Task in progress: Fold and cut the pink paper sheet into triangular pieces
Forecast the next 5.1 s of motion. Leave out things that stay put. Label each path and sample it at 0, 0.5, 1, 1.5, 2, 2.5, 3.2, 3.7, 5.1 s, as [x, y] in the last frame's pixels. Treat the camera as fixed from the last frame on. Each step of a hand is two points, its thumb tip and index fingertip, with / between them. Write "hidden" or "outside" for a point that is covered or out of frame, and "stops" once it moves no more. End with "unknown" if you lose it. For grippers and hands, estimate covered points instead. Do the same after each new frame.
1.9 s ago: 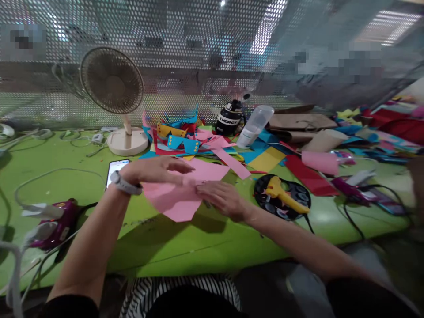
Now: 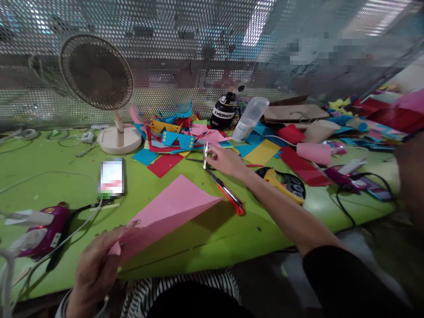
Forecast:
pink paper sheet: [169, 210] [169, 222] [188, 190] [179, 185] [179, 187] [174, 185] [166, 185] [165, 183] [170, 179]
left hand: [117, 243]/[131, 227] [108, 216]/[112, 214] [116, 163]/[118, 169] [121, 182]/[105, 167] [175, 215]/[191, 205] [175, 207]/[168, 217] [226, 225]/[208, 195] [211, 222]/[200, 189] [198, 220]/[198, 185]
right hand: [206, 159]/[206, 157] [233, 210]/[215, 202] [228, 159]/[224, 155] [210, 228]/[190, 224] [212, 234]/[192, 205] [214, 212]/[207, 198] [209, 194]/[208, 190] [209, 195]/[206, 187] [199, 222]/[194, 199]

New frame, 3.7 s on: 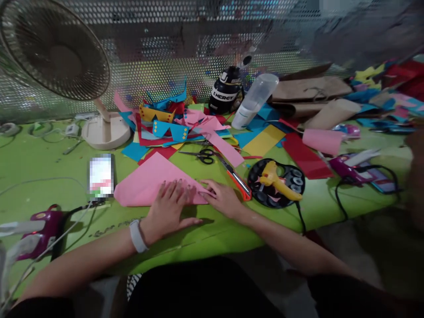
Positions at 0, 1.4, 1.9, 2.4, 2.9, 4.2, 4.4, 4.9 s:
left hand: [200, 222]/[191, 187] [188, 218]/[189, 185] [188, 215]/[189, 184] [189, 221]/[185, 189] [190, 223]/[184, 190] [186, 240]/[187, 197] [172, 244]/[172, 198] [150, 250]/[145, 205]
right hand: [200, 192]/[198, 183] [189, 220]/[186, 197] [189, 218]/[186, 193] [189, 220]/[186, 195] [189, 221]/[185, 197] [203, 227]/[203, 195] [209, 227]/[208, 194] [188, 207]/[196, 199]

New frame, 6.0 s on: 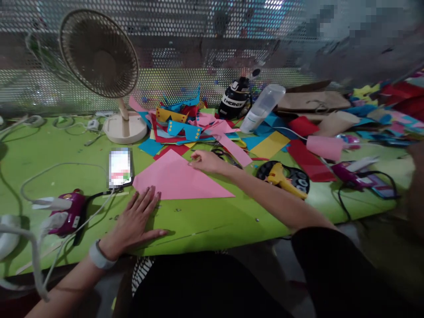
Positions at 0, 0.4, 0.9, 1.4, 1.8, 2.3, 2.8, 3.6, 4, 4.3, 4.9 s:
pink paper sheet: [176, 178] [188, 173] [196, 160] [198, 130] [196, 184] [194, 181] [194, 175] [193, 181] [192, 179] stops
left hand: [165, 233]/[162, 193] [170, 210]/[159, 176] [177, 173]/[148, 146] [171, 147]/[167, 141] [167, 187]/[178, 185] [168, 204]/[170, 201] [174, 177]/[163, 178] [184, 198]/[198, 183] [207, 228]/[201, 194] stops
right hand: [189, 165]/[191, 160] [190, 163]/[191, 160] [205, 152]/[204, 150] [221, 132]/[221, 127] [220, 177]/[213, 179] [217, 193]/[215, 194] [210, 176]/[212, 178] [210, 177]/[211, 179] [209, 174]/[210, 176] [207, 188]/[203, 174] [202, 220]/[198, 190]

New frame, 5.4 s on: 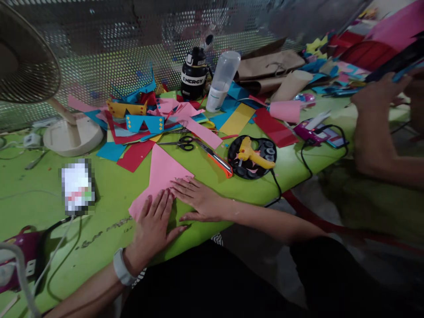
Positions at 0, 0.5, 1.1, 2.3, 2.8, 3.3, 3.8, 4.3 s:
pink paper sheet: [162, 177] [163, 178] [162, 186] [162, 184] stops
left hand: [185, 228]/[174, 195] [186, 231]/[174, 196] [160, 232]/[147, 201] [148, 226]/[155, 200] [187, 241]/[172, 201] [189, 245]/[171, 202] [188, 245]/[172, 201] [169, 240]/[165, 203]
right hand: [180, 222]/[170, 191] [180, 223]/[170, 191] [182, 224]/[169, 192] [180, 222]/[168, 196] [181, 218]/[171, 190] [179, 190]/[183, 184] [177, 202]/[190, 191] [182, 182]/[193, 177]

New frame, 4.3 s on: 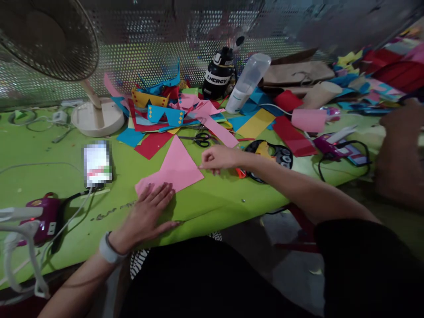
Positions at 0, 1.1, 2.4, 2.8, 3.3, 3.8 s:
pink paper sheet: [175, 170] [169, 171] [166, 164] stops
orange utility knife: [234, 164] [234, 164] [229, 155] [227, 153] [212, 162] [209, 167]
left hand: [177, 224]/[177, 190] [168, 194]/[154, 199] [177, 173]/[161, 154] [176, 171]/[163, 162] [173, 162]/[167, 163] [174, 179]/[178, 162]
right hand: [196, 173]/[207, 170] [180, 191]/[192, 184] [224, 158]/[226, 151] [232, 160]/[227, 151] [208, 170]/[202, 162] [209, 173]/[200, 165]

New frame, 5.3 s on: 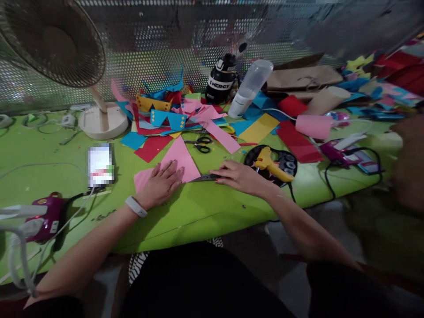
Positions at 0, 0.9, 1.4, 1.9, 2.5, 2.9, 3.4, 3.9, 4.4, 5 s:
orange utility knife: [211, 177] [208, 175] [205, 177] [198, 181] [197, 183] [191, 186] [183, 188] [173, 193] [212, 166] hidden
left hand: [179, 182]/[184, 167] [166, 180]/[173, 168] [167, 181]/[173, 168] [167, 181]/[173, 169] [151, 183]/[164, 173] [151, 183]/[165, 173] [153, 184]/[165, 173] [155, 184]/[165, 173] [161, 183]/[154, 170] [154, 178]/[148, 179]
right hand: [217, 180]/[208, 173] [209, 178]/[203, 171] [204, 182]/[200, 174] [198, 186]/[194, 179] [196, 188]/[192, 181] [193, 190]/[188, 183] [184, 194]/[180, 186] [175, 199]/[171, 192] [211, 171]/[209, 165] [192, 154]/[184, 161]

